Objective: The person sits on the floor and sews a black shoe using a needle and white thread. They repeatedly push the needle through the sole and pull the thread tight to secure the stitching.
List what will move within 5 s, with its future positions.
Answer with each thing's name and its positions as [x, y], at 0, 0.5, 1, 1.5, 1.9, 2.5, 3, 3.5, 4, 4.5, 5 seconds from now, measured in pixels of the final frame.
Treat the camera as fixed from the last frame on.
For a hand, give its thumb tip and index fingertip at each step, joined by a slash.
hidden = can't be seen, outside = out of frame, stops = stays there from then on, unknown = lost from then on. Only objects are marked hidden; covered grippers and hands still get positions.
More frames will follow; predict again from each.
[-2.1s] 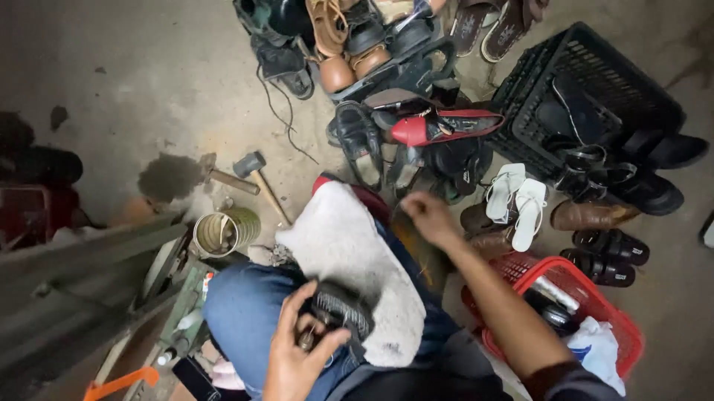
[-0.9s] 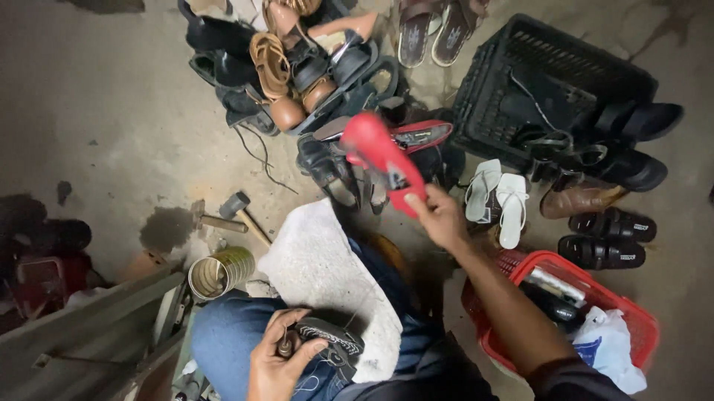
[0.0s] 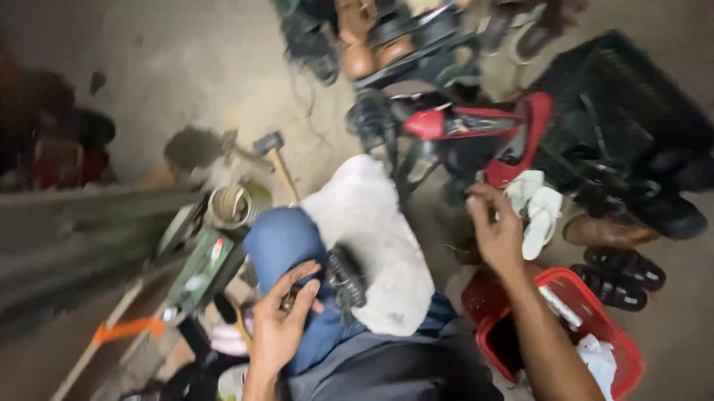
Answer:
black flip-flop with white stitching: [346, 281] [337, 284] [359, 265] [373, 260] [360, 260] [330, 250] [307, 268] [311, 267] stops
sewing awl with wooden handle: [290, 300] [296, 303] [333, 295] [360, 279] [344, 278] [305, 271] [270, 282] [278, 278] [288, 270] [253, 294] [260, 303]
white thread: hidden [375, 283] [252, 336] [272, 319] [258, 325] [319, 306] [294, 315] [303, 313] [307, 313] [291, 291] [291, 301]
left hand: [312, 285]/[314, 267] [303, 307]/[308, 284] [329, 313]/[340, 287] [357, 293]/[373, 274] [335, 295]/[357, 275] [302, 283]/[328, 265] [275, 284]/[294, 274] [289, 274]/[298, 276] [298, 270]/[300, 274] [287, 293]/[262, 312] [279, 289]/[282, 306]
right hand: [476, 201]/[472, 192] [397, 297]/[391, 311] [390, 258]/[400, 268] [404, 264]/[407, 281] [379, 265]/[392, 270] [331, 263]/[354, 273] [354, 250]/[355, 254] [338, 271]/[330, 273] [328, 265]/[313, 249] [334, 267]/[317, 245] [377, 291]/[367, 300]

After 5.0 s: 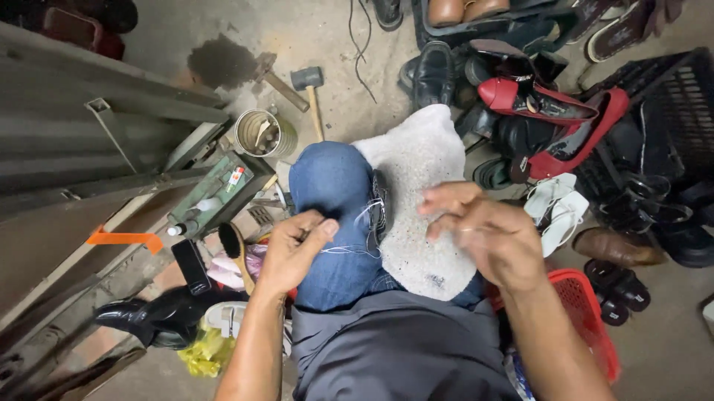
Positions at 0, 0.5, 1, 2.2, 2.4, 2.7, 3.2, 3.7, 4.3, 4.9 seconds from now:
black flip-flop with white stitching: [377, 207] [393, 196] [397, 198] [393, 201] [393, 201] [393, 201] [392, 199] [395, 200] [429, 232] [430, 231]
sewing awl with wooden handle: [310, 232] [360, 235] [354, 216] [166, 350] [203, 298] [358, 226] [365, 231] [379, 227] [400, 230] [404, 241]
white thread: [355, 234] [300, 243] [297, 247] [330, 234] [335, 233] [376, 211] [306, 243] [309, 244] [322, 254] [326, 244]
left hand: [333, 222]/[332, 240] [382, 237]/[388, 241] [381, 200]/[371, 211] [189, 327]/[165, 351] [215, 291]/[192, 283] [377, 231]/[365, 195] [374, 222]/[388, 206] [411, 241]/[384, 197] [433, 233]/[416, 206] [439, 246]/[425, 217]
right hand: [467, 239]/[454, 246] [406, 206]/[417, 207] [418, 191]/[426, 205] [425, 207]/[427, 203] [510, 163]/[519, 176] [419, 207]/[418, 176] [408, 224]/[417, 173] [411, 207]/[430, 220] [446, 182]/[466, 207] [446, 201]/[427, 189]

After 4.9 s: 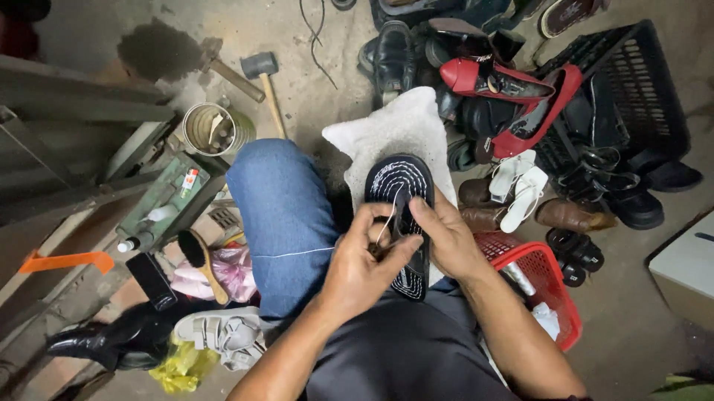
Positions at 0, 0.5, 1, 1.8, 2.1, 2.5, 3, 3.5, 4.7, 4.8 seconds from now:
black flip-flop with white stitching: [403, 225] [421, 233] [424, 227] [419, 229] [413, 232] [419, 228] [398, 224] [338, 250] [350, 245] [349, 246]
sewing awl with wooden handle: [377, 241] [307, 228] [383, 217] [385, 212] [378, 209] [384, 199] [361, 200] [286, 221] [316, 205] [314, 205]
white thread: [296, 253] [360, 205] [330, 215] [330, 215] [330, 215] [330, 215] [330, 215] [360, 184] [358, 199] [360, 195]
left hand: [413, 243]/[397, 213] [331, 222]/[332, 211] [369, 244]/[394, 211] [374, 237]/[397, 200] [371, 219]/[392, 212] [384, 217]/[406, 201] [366, 210]/[390, 198] [300, 215]/[316, 205] [327, 199]/[326, 204] [335, 206]/[323, 208]
right hand: [417, 196]/[396, 184] [397, 222]/[412, 224] [403, 205]/[438, 220] [399, 204]/[427, 213] [390, 204]/[416, 216] [399, 201]/[424, 212] [377, 206]/[393, 202] [437, 160]/[446, 152] [362, 205]/[349, 183] [368, 205]/[352, 177]

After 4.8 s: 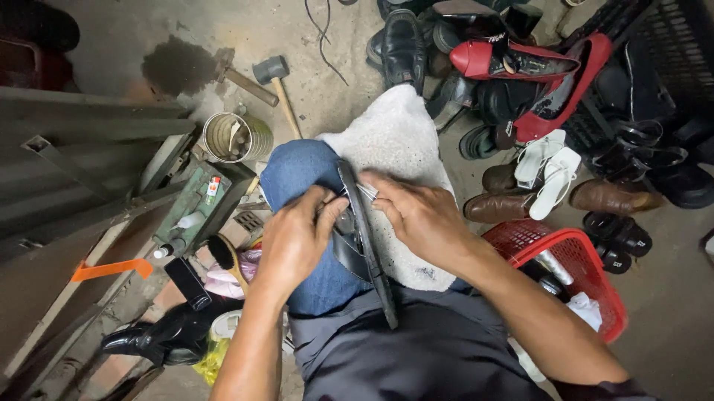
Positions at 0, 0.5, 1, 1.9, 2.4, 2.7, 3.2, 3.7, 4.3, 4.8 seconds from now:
black flip-flop with white stitching: [365, 242] [365, 237] [364, 238] [363, 229] [408, 229] [440, 242] [382, 246] stops
sewing awl with wooden handle: [324, 204] [306, 206] [265, 238] [303, 215] [333, 212] [377, 205] [152, 295] [117, 348] [324, 218] [337, 227]
white thread: [367, 192] [333, 191] [314, 206] [323, 224] [355, 185] [310, 225] [285, 228] [299, 231] [343, 206] [283, 231]
left hand: [344, 203]/[334, 205] [339, 202]/[300, 218] [283, 234]/[265, 255] [321, 203]/[330, 205] [346, 208]/[340, 210] [388, 207]/[390, 196] [128, 277]/[139, 302] [101, 341]/[110, 353] [328, 215]/[336, 211] [354, 222]/[356, 221]
right hand: [377, 200]/[359, 173] [380, 192]/[354, 159] [372, 190]/[335, 163] [350, 224]/[363, 181] [411, 214]/[406, 172] [456, 231]/[455, 192] [371, 227]/[376, 186] [600, 156]/[611, 163] [398, 203]/[398, 204] [379, 207]/[392, 206]

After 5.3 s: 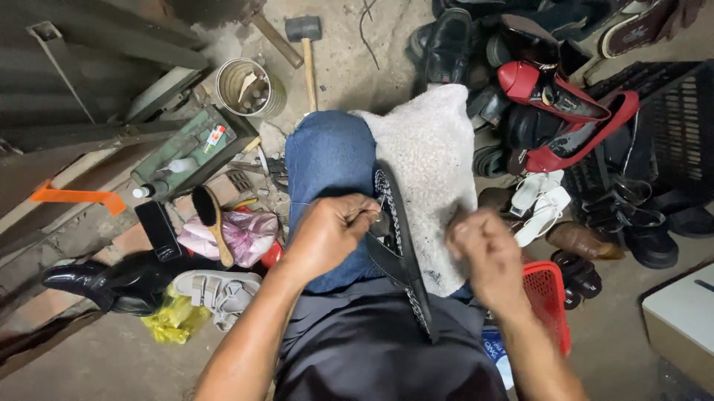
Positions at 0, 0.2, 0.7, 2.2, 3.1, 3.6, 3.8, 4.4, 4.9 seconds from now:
black flip-flop with white stitching: [399, 250] [399, 250] [479, 265] [509, 247] [463, 261] [458, 277] [462, 278] [378, 278] [359, 274]
sewing awl with wooden handle: [353, 222] [357, 219] [379, 220] [441, 250] [417, 229] [420, 210] [423, 209] [338, 220] [324, 219]
white thread: [301, 204] [426, 224] [324, 217] [379, 208] [379, 208] [379, 208] [379, 208] [379, 208] [416, 225]
left hand: [373, 216]/[381, 208] [378, 216]/[380, 203] [406, 214]/[415, 219] [428, 279]/[457, 238] [415, 244]/[437, 224] [426, 222]/[447, 209] [429, 222]/[450, 210] [339, 222]/[369, 211] [357, 220]/[354, 215]
right hand: [462, 227]/[454, 242] [457, 253]/[449, 267] [526, 302]/[519, 303] [521, 262]/[523, 235] [469, 292]/[491, 265] [433, 318]/[472, 250] [444, 307]/[479, 247] [379, 318]/[402, 272] [401, 243]/[383, 232]

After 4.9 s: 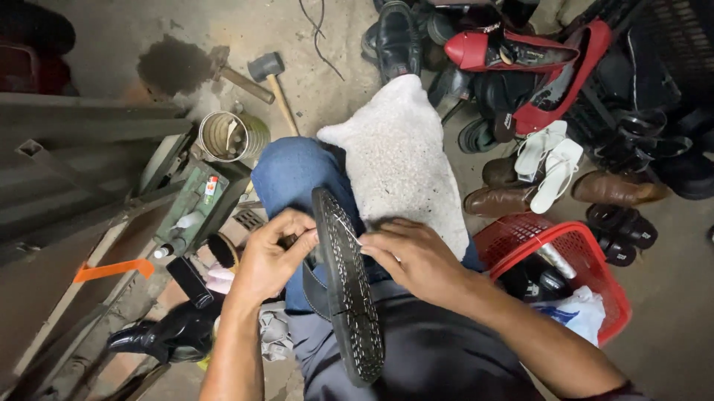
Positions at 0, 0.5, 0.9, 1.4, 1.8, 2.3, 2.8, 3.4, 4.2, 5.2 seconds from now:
black flip-flop with white stitching: [346, 284] [364, 254] [365, 244] [360, 248] [359, 240] [358, 238] [374, 235] [422, 246] [377, 242] [377, 242]
sewing awl with wooden handle: [292, 241] [322, 212] [325, 199] [299, 211] [260, 230] [295, 226] [297, 249] [319, 221] [127, 357] [317, 224]
white thread: [347, 229] [367, 195] [367, 191] [320, 187] [303, 194] [316, 197] [334, 200] [360, 204] [306, 222] [372, 206]
left hand: [325, 234]/[320, 229] [345, 205]/[334, 209] [343, 197]/[330, 203] [341, 215]/[297, 220] [295, 224]/[270, 236] [316, 218]/[322, 210] [316, 226]/[308, 256] [345, 216]/[350, 212] [151, 339]/[129, 343] [318, 223]/[332, 198]
right hand: [365, 247]/[347, 240] [387, 197]/[374, 190] [378, 212]/[361, 179] [376, 191]/[365, 159] [377, 217]/[379, 230] [332, 229]/[344, 164] [361, 217]/[358, 167] [416, 228]/[415, 174] [440, 181]/[446, 158] [445, 224]/[449, 243]

